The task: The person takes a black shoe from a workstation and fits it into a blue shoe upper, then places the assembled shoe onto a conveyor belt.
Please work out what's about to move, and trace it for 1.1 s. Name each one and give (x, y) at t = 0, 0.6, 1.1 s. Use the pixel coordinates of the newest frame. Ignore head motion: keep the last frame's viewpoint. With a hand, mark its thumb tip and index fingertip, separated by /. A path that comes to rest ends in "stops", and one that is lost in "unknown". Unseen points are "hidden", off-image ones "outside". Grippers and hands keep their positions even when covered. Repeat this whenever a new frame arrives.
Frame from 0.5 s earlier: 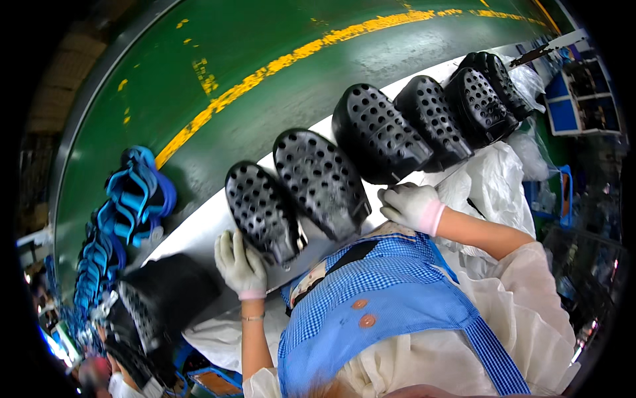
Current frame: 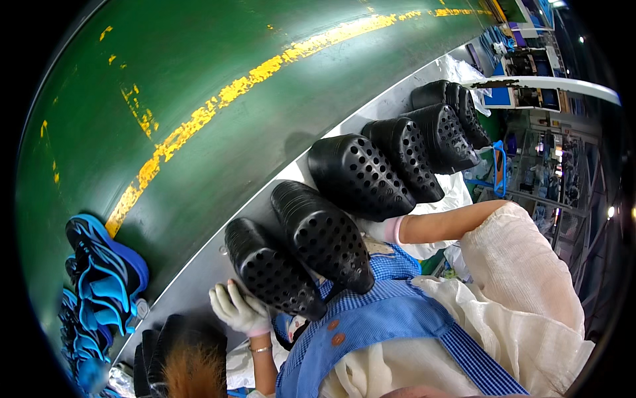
left hand: (242, 296)/(229, 284) (253, 284)/(240, 270) (245, 283)/(230, 269)
right hand: (356, 236)/(354, 223) (367, 223)/(366, 212) (366, 215)/(363, 205)

